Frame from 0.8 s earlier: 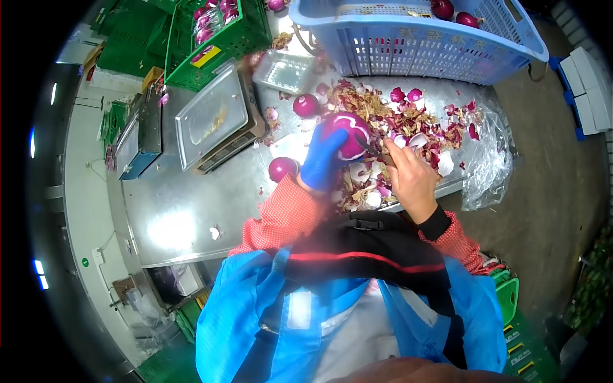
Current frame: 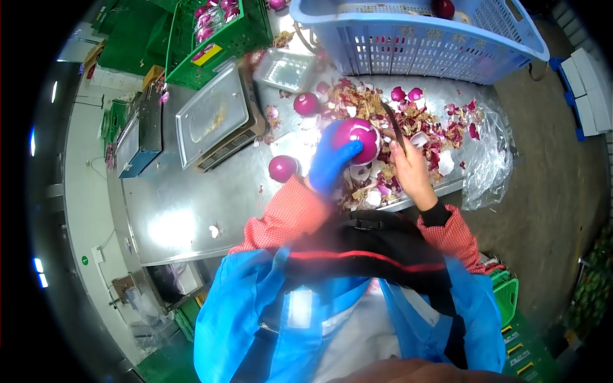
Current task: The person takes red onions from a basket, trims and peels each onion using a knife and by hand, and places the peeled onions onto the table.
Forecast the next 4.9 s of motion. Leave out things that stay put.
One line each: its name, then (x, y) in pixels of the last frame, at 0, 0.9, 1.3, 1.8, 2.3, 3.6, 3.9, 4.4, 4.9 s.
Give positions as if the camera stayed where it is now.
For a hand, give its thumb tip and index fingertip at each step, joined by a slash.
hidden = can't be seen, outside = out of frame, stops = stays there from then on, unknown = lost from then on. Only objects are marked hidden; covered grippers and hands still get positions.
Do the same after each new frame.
large red onion: (357, 141) (362, 153) (354, 142) (353, 149) (353, 150) (355, 149) (348, 139) (348, 140) (354, 147)
dark curved knife: (396, 129) (399, 143) (391, 155) (388, 156) (385, 160) (397, 135) (380, 155) (383, 147) (394, 132)
left hand: (357, 146)/(352, 122) (360, 155)/(353, 131) (351, 142)/(353, 123) (350, 144)/(357, 129) (347, 140)/(362, 137) (356, 147)/(355, 130) (347, 138)/(348, 119) (352, 145)/(340, 121) (355, 147)/(349, 126)
right hand: (391, 144)/(388, 136) (396, 145)/(398, 138) (398, 165)/(398, 144) (406, 165)/(402, 141) (406, 164)/(400, 142) (398, 146)/(396, 144) (392, 168)/(391, 144) (384, 158)/(384, 146) (385, 142)/(381, 138)

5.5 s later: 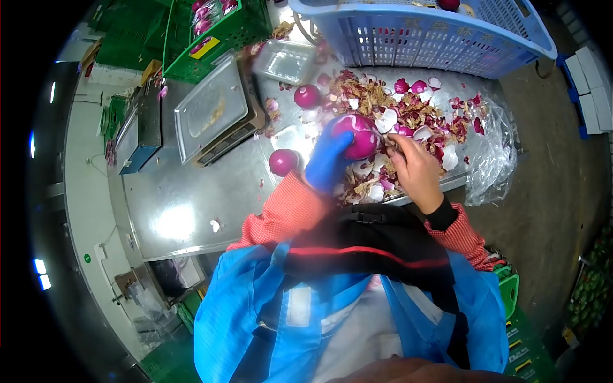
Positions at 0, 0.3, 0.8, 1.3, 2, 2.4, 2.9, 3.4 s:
large red onion: (354, 137) (354, 137) (361, 152) (363, 147) (366, 151) (360, 144) (361, 144) (373, 154)
dark curved knife: (390, 142) (387, 151) (409, 125) (396, 125) (397, 141) (388, 150) (391, 148) (386, 130)
piece of onion peel: hidden (366, 132) (389, 126) (388, 120) stops
left hand: (349, 133)/(354, 117) (349, 136)/(354, 115) (364, 159)/(352, 129) (348, 140)/(359, 126) (351, 146)/(365, 131) (358, 148)/(355, 121) (361, 153)/(358, 122) (375, 164)/(367, 123)
right hand: (387, 156)/(392, 136) (400, 164)/(402, 139) (408, 136)/(406, 136) (392, 139)/(398, 129) (391, 148)/(403, 141) (402, 164)/(403, 144) (396, 150)/(395, 147) (384, 149)/(383, 135)

